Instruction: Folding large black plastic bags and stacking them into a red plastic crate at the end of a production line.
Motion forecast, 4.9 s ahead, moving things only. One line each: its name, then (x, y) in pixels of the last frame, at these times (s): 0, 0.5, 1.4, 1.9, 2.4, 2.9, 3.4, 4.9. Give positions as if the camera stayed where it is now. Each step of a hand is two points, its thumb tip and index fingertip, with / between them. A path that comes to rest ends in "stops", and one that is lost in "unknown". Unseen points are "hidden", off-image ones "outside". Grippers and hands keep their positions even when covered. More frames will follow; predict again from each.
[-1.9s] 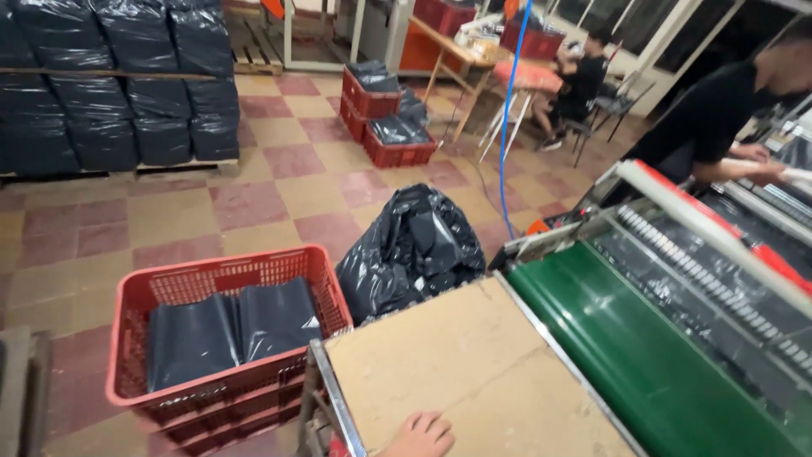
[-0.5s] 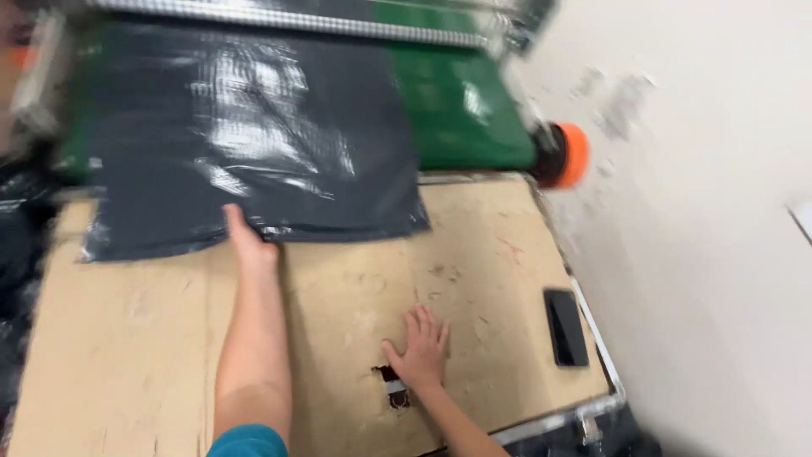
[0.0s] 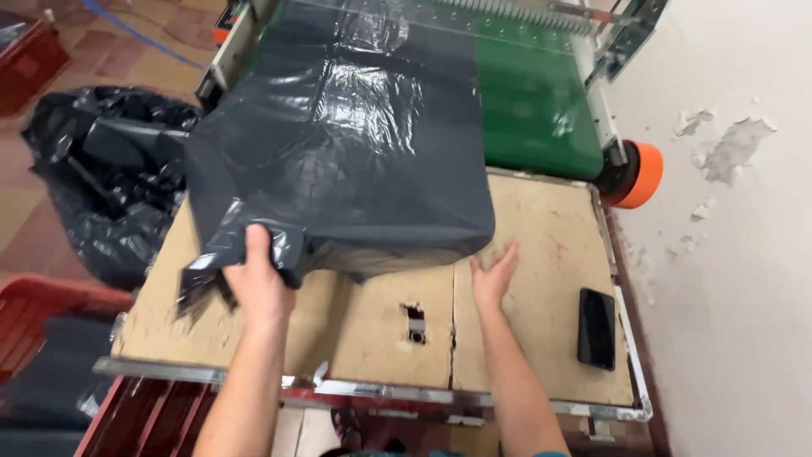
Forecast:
large black plastic bag: (349, 152) (445, 423) (317, 191) (309, 227) (328, 218) (357, 201) (350, 204) (342, 210)
left hand: (254, 214)/(249, 220) outside (203, 268)/(195, 273) (175, 347)/(165, 354) (366, 240)/(370, 218) (373, 232)/(369, 212) (287, 224)/(282, 214) (230, 157)/(228, 149)
right hand: (473, 261)/(514, 240) (493, 436)/(500, 432) (479, 294)/(495, 293) (500, 359)/(504, 369) (406, 245)/(405, 234) (466, 190)/(481, 182) (484, 216)/(480, 216) (496, 191)/(503, 190)

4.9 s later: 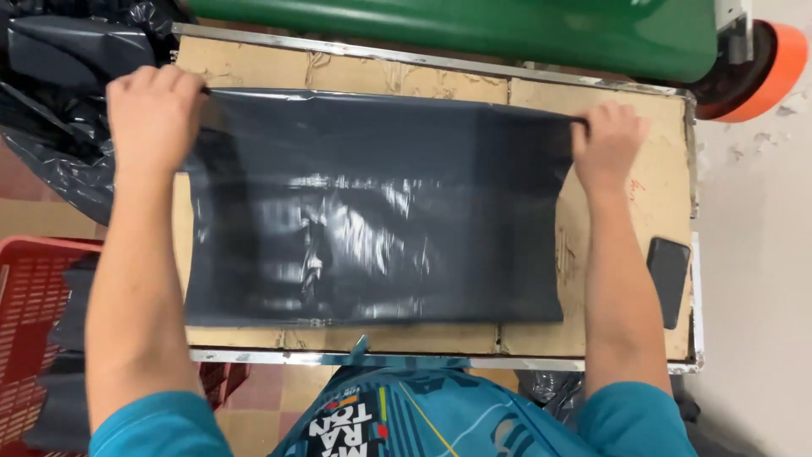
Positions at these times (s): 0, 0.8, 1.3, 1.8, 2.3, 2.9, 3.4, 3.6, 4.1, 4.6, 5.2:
large black plastic bag: (378, 209) (368, 245) (380, 239) (383, 239) (376, 247) (407, 323) (469, 266) (470, 265) (476, 275) (468, 286) (491, 258)
left hand: (205, 101)/(200, 91) (319, 302)/(314, 269) (312, 249)/(281, 212) (346, 218)/(320, 175) (285, 297)/(288, 273) (370, 302)/(384, 308) (375, 270)/(376, 273) (380, 272)/(374, 277) (390, 275)/(375, 281) (396, 282)/(375, 293) (420, 282)/(404, 256)
right hand: (569, 126)/(581, 127) (438, 301)/(440, 274) (442, 255)/(464, 222) (445, 205)/(467, 177) (396, 287)/(393, 262) (386, 379)/(380, 376) (461, 334)/(455, 324) (470, 326)/(461, 322) (518, 291)/(520, 288) (455, 201)/(455, 197) (442, 288)/(448, 261)

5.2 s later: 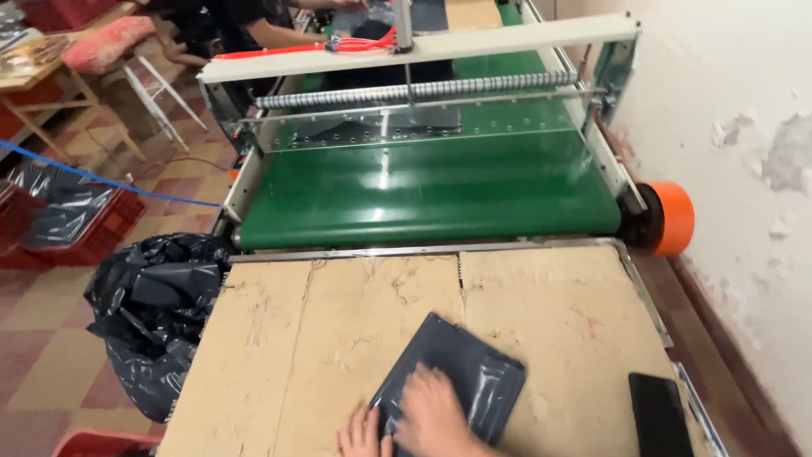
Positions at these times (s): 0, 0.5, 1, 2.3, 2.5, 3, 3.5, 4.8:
large black plastic bag: (447, 394) (439, 386) (443, 386) outside outside outside outside hidden
left hand: (393, 431)/(375, 404) (409, 428)/(384, 396) (430, 350)/(408, 326) outside outside outside outside outside
right hand: (399, 427)/(403, 398) (456, 408)/(448, 391) (466, 399)/(484, 356) outside outside outside outside (503, 419)/(519, 396)

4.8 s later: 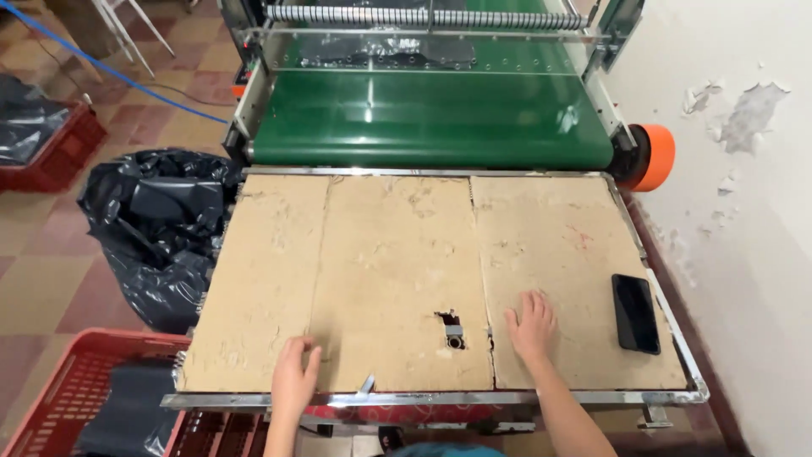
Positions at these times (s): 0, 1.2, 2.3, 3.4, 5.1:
large black plastic bag: (387, 46) (387, 46) (387, 46) (387, 46) (404, 213)
left hand: (317, 348)/(314, 343) (305, 284)/(307, 287) (304, 283)/(306, 286) (304, 284)/(307, 287) (304, 342)/(280, 326)
right hand: (510, 309)/(523, 292) (487, 286)/(502, 270) (476, 288)/(497, 269) (477, 287)/(496, 270) (510, 289)/(528, 249)

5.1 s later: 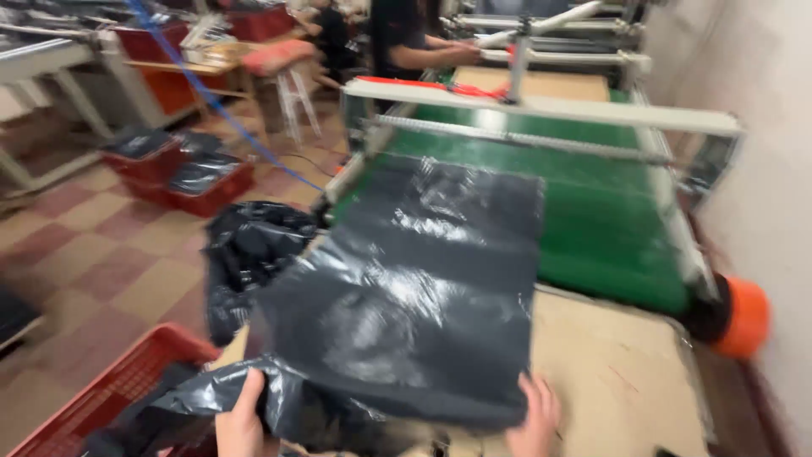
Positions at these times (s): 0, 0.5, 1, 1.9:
large black plastic bag: (406, 292) (369, 364) (414, 325) (405, 347)
left hand: (260, 363)/(254, 346) (163, 412)/(158, 406) (327, 319)/(310, 303) (255, 406)/(245, 410)

